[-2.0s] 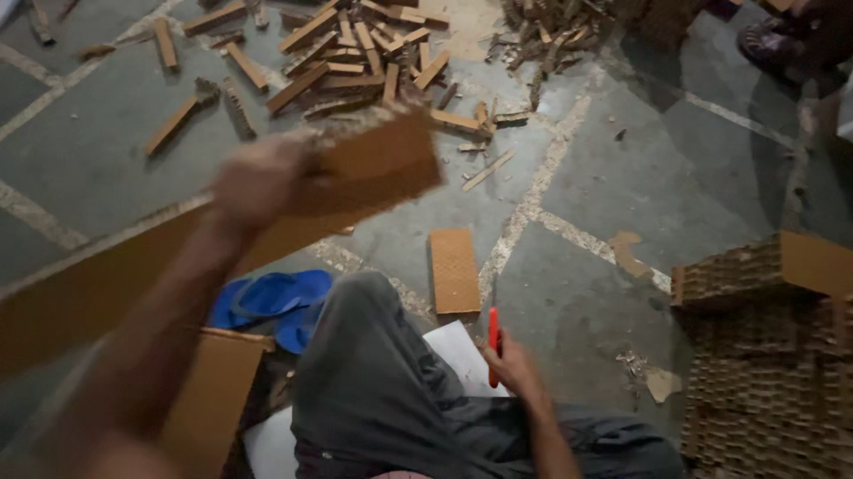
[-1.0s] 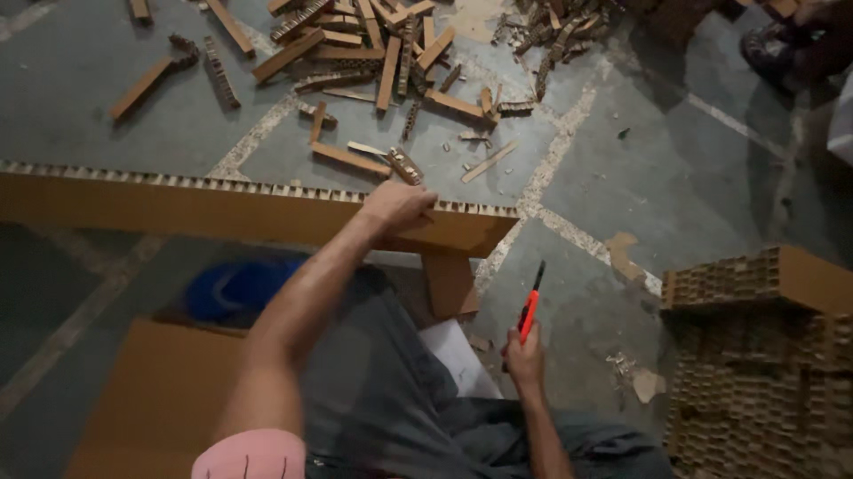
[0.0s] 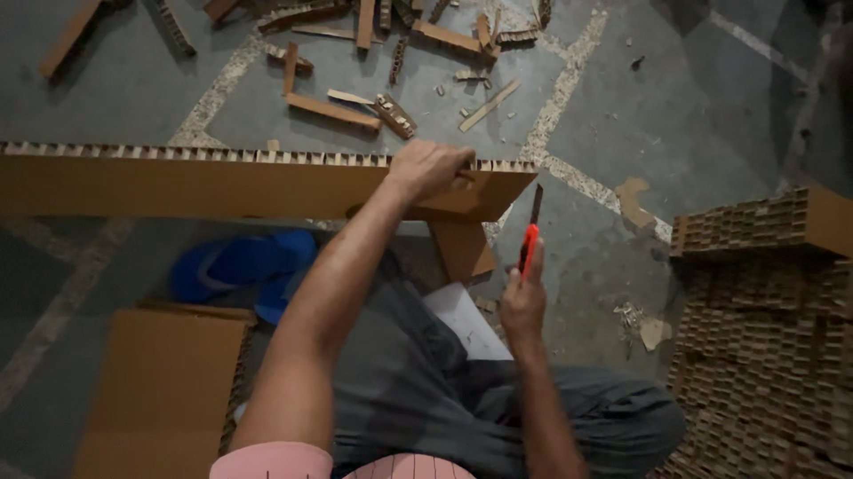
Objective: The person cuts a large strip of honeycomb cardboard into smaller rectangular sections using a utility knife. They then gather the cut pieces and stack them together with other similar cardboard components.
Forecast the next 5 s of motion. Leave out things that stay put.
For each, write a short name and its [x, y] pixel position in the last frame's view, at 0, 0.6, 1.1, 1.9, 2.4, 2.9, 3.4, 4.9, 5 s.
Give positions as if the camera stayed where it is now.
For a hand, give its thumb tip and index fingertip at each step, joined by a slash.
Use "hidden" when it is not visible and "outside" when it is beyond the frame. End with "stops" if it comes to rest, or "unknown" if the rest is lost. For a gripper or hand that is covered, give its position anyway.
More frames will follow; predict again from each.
long honeycomb cardboard strip: [260, 185] [257, 192] [259, 191] [269, 194] [203, 191] [215, 196] [272, 189] [241, 185] [238, 183]
orange utility knife: [529, 249] [512, 228] [514, 210] [556, 249] [558, 216] [553, 112] [532, 256] [493, 257] [513, 257]
thin honeycomb cardboard offcut: hidden hidden hidden [568, 228] [580, 220] hidden hidden [138, 91] [138, 91]
small rectangular cardboard piece: hidden hidden hidden hidden hidden hidden hidden [548, 247] [592, 273]
left hand: [468, 185]/[463, 164] [458, 185]/[453, 168] [458, 189]/[454, 170] [465, 187]/[457, 172] [456, 188]/[451, 172] [456, 192]/[457, 171] [472, 185]/[465, 172] [463, 188]/[461, 168] [430, 179]/[426, 164]
right hand: [516, 273]/[542, 240] [503, 252]/[521, 216] [505, 241]/[522, 203] [542, 257]/[555, 254] [550, 216]/[584, 220] [531, 135]/[540, 114] [521, 278]/[542, 251] [487, 275]/[500, 240] [504, 275]/[523, 242]

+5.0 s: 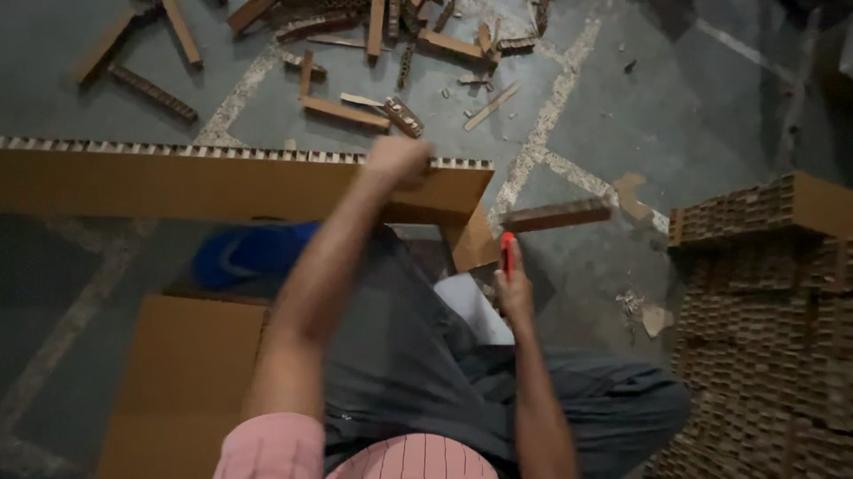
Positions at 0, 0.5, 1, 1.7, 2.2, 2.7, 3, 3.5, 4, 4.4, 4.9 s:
long honeycomb cardboard strip: [243, 184] [274, 188] [285, 183] [282, 194] [290, 194] [286, 189] [244, 192] [274, 186] [287, 184] [294, 183] [240, 188]
orange utility knife: [507, 253] [528, 258] [524, 264] [506, 223] [499, 206] [482, 261] [484, 255] [552, 245] [503, 212] [505, 200] [473, 261]
small rectangular cardboard piece: [556, 216] [556, 216] [554, 263] [566, 250] stops
left hand: [425, 177]/[421, 164] [443, 181]/[438, 168] [452, 181]/[441, 164] [462, 185]/[458, 167] [464, 186]/[460, 167] [466, 174]/[460, 158] [459, 172]/[456, 162] [466, 176]/[461, 164] [469, 182]/[467, 165] [471, 181]/[472, 160] [467, 177]/[470, 166]
right hand: [498, 270]/[516, 238] [519, 275]/[542, 252] [523, 273]/[548, 251] [496, 249]/[515, 214] [490, 233]/[506, 195] [468, 268]/[484, 234] [486, 267]/[494, 239] [534, 258]/[567, 239] [492, 239]/[509, 202] [494, 230]/[511, 189] [482, 274]/[493, 241]

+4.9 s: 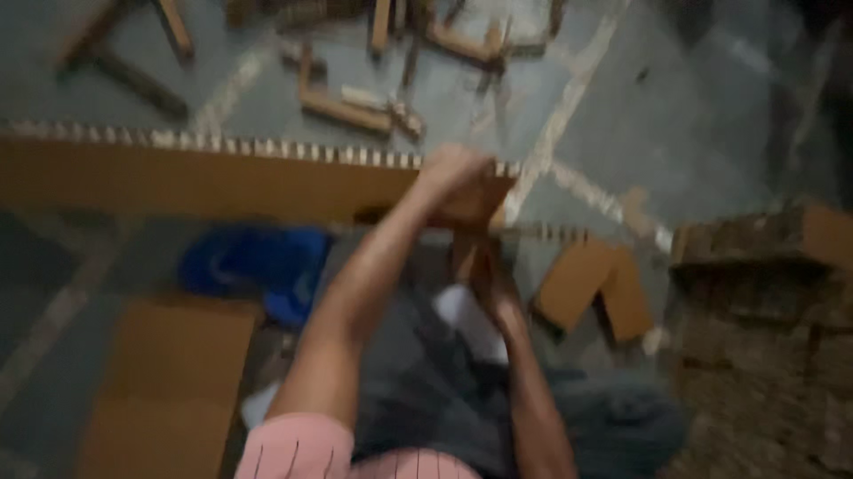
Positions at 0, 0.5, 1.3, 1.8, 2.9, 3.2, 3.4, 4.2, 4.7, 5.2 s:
long honeycomb cardboard strip: [253, 181] [253, 185] [259, 179] [279, 181] [275, 181] [272, 180] [274, 180] [280, 179] [286, 180] [285, 184]
orange utility knife: [481, 263] [531, 270] [551, 266] [556, 257] [531, 248] [526, 247] [520, 239] [508, 216] [514, 214] [514, 207]
left hand: [482, 179]/[485, 169] [486, 188]/[485, 177] [444, 184]/[443, 165] [473, 185]/[470, 173] [474, 185]/[474, 163] [473, 187]/[471, 164] [475, 185]/[473, 164] [477, 185]/[469, 166] [481, 190]/[480, 172] [481, 187]/[479, 173]
right hand: [490, 276]/[503, 244] [518, 277]/[547, 255] [535, 273]/[558, 257] [537, 270]/[573, 246] [516, 268]/[546, 237] [512, 263]/[539, 233] [506, 258]/[532, 225] [497, 245]/[519, 208] [501, 242]/[522, 203] [500, 236]/[520, 195]

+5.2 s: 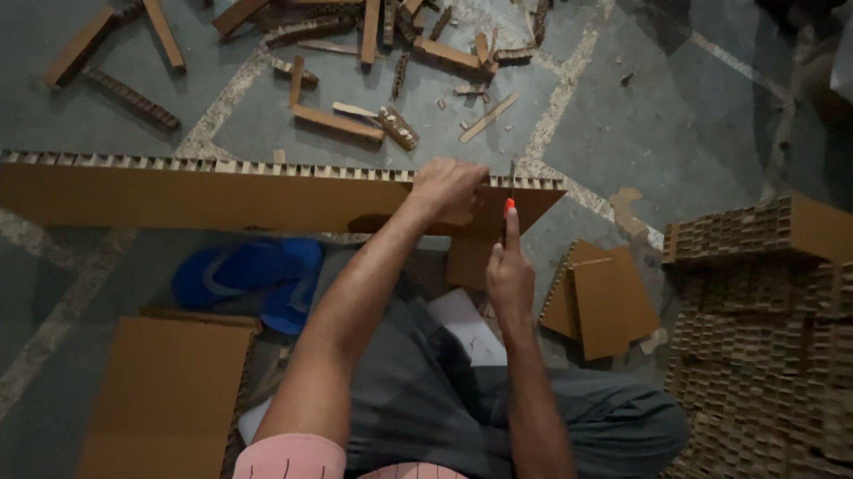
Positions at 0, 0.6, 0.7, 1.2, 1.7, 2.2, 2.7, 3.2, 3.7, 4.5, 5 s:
long honeycomb cardboard strip: [277, 198] [265, 202] [243, 193] [247, 200] [279, 199] [279, 194] [281, 193] [283, 194] [261, 190] [323, 203] [322, 199]
orange utility knife: [509, 218] [483, 268] [475, 279] [532, 272] [547, 261] [503, 229] [501, 215] [470, 278] [531, 267] [497, 234] [496, 225]
left hand: [475, 198]/[474, 184] [474, 193]/[476, 179] [474, 191]/[476, 178] [475, 201]/[475, 181] [463, 198]/[458, 185] [470, 197]/[466, 178] [470, 190]/[465, 173] [466, 189]/[463, 174] [443, 187]/[429, 180] [469, 201]/[468, 187] [467, 200]/[472, 184]
right hand: [496, 247]/[516, 206] [476, 281]/[486, 248] [474, 288]/[482, 261] [521, 278]/[546, 251] [526, 273]/[560, 246] [491, 255]/[512, 219] [489, 243]/[509, 201] [465, 286]/[469, 277] [516, 284]/[537, 255] [486, 260]/[507, 224] [479, 262]/[503, 219]

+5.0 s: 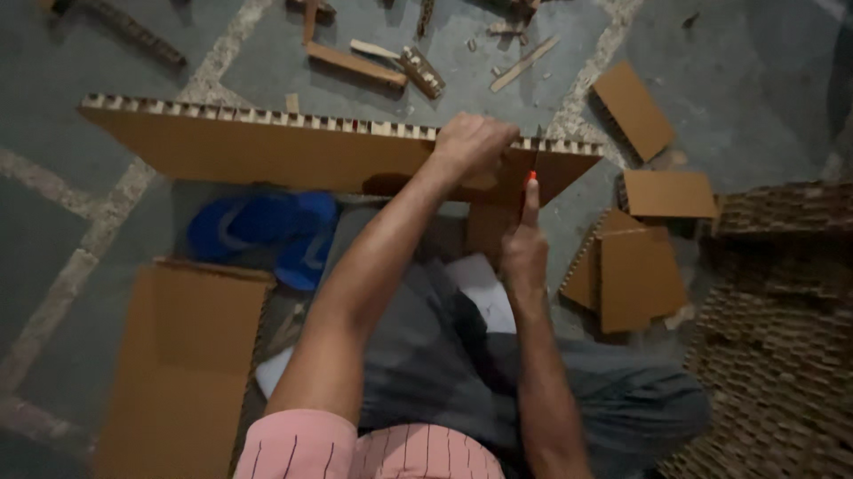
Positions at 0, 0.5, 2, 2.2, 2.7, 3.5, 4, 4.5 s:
long honeycomb cardboard strip: [341, 153] [324, 169] [385, 155] [384, 158] [356, 153] [343, 148] [417, 154] [421, 156]
orange utility knife: [529, 190] [495, 266] [534, 175] [513, 210] [499, 244] [581, 245] [540, 201] [530, 191]
left hand: [498, 161]/[505, 143] [501, 161]/[504, 152] [492, 161]/[500, 141] [493, 159]/[496, 144] [491, 167]/[499, 147] [423, 141]/[426, 124] [501, 151]/[500, 137] [500, 150]/[498, 137]
right hand: [507, 230]/[537, 184] [488, 266]/[494, 234] [515, 211]/[542, 166] [495, 244]/[517, 208] [495, 258]/[498, 257] [562, 249]/[598, 227] [524, 227]/[556, 191] [516, 221]/[541, 181]

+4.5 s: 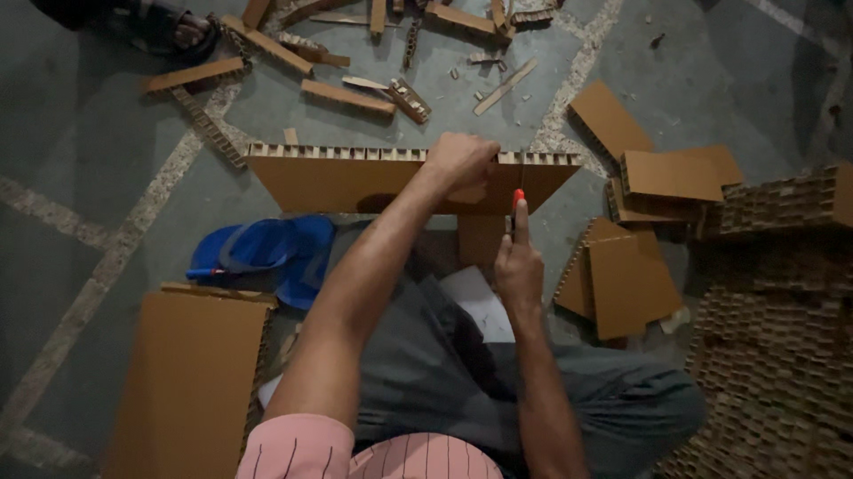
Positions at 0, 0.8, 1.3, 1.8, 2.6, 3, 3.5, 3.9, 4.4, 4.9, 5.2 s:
long honeycomb cardboard strip: [413, 181] [412, 183] [391, 183] [452, 181] [448, 184] [446, 185] [443, 185] [422, 181] [483, 188] [475, 181] [477, 180]
orange utility knife: [517, 209] [498, 258] [538, 251] [538, 227] [521, 207] [522, 203] [514, 210] [488, 257] [573, 260] [523, 217] [516, 208]
left hand: [487, 172]/[485, 160] [488, 171]/[489, 160] [486, 173]/[492, 153] [475, 181]/[480, 165] [482, 173]/[483, 158] [481, 179]/[482, 159] [479, 175]/[482, 159] [482, 165]/[484, 149] [497, 178]/[511, 158] [482, 168]/[479, 155] [478, 170]/[479, 155]
right hand: [506, 238]/[527, 199] [488, 261]/[504, 228] [526, 256]/[527, 255] [525, 244]/[557, 209] [508, 234]/[530, 196] [509, 233]/[532, 195] [501, 244]/[520, 200] [489, 267]/[500, 233] [553, 274]/[591, 248] [510, 242]/[536, 204] [504, 234]/[526, 194]

